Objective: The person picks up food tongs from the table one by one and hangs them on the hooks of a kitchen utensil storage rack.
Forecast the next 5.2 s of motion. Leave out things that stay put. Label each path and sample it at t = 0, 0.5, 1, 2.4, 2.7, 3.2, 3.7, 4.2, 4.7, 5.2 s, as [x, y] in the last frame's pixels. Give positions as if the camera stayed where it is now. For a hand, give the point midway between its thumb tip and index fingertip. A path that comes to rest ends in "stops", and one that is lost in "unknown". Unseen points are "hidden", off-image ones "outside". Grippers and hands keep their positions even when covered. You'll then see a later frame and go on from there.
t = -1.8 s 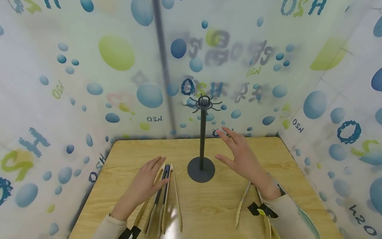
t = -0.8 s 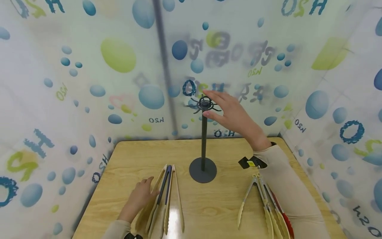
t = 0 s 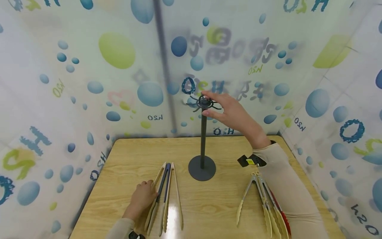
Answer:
cream food tongs: [152, 198] [154, 198] [155, 197] [180, 130] [187, 125] [190, 121] [190, 123] [192, 125] [195, 125] [197, 126]
left hand: [152, 188] [151, 188] [151, 188] [166, 133] [173, 127] [176, 124] [178, 126] [180, 128] [184, 128] [187, 126]

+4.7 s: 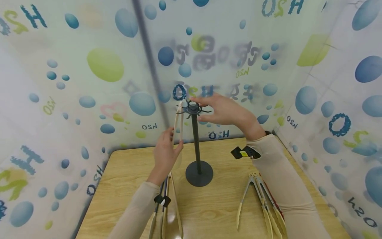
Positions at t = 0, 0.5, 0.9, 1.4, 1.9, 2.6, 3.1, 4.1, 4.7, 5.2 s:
cream food tongs: [178, 131] [181, 131] [183, 131] [185, 130] [186, 129] stops
left hand: [175, 134] [178, 132] [179, 131] [181, 131] [181, 130] [177, 132] [168, 147] [159, 185] [154, 191] [151, 191]

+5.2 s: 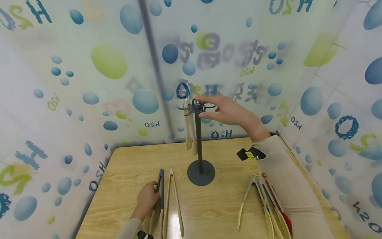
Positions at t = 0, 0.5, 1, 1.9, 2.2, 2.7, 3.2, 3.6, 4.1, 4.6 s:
blue-handled food tongs: [159, 202] [159, 202] [159, 202] [159, 202] [159, 202] [158, 202] [157, 194] [157, 178] [161, 153] [169, 133]
left hand: [153, 189] [157, 188] [157, 189] [157, 190] [156, 190] [156, 189] [155, 180] [155, 166] [159, 144] [166, 125]

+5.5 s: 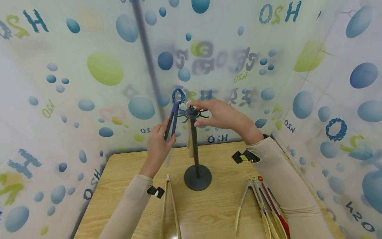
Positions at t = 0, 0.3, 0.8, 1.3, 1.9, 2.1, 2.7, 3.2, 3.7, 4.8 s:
blue-handled food tongs: [170, 131] [173, 131] [176, 135] [179, 136] [183, 136] [183, 136] [185, 135] [186, 136] [187, 135] [188, 133]
left hand: [169, 126] [172, 127] [174, 130] [176, 131] [180, 131] [180, 131] [180, 130] [180, 130] [181, 130] [170, 143]

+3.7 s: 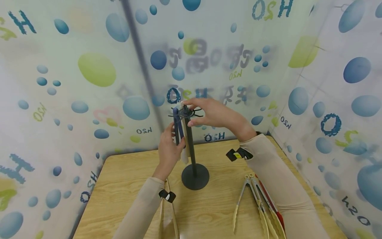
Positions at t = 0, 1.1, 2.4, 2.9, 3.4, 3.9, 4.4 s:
pale pink food tongs: [168, 210] [168, 210] [168, 207] [168, 207] [168, 208] [167, 206] [165, 191]
left hand: [175, 129] [165, 143] [165, 189] [165, 190] [164, 190] [164, 188] [161, 175]

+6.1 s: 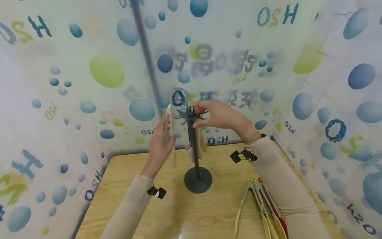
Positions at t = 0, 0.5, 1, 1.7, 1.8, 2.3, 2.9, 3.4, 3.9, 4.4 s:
pale pink food tongs: [170, 134] [173, 132] [175, 133] [179, 135] [179, 135] [182, 135] stops
left hand: [167, 124] [171, 121] [174, 123] [178, 127] [179, 127] [181, 128] [180, 128] [177, 121] [185, 113] [187, 111]

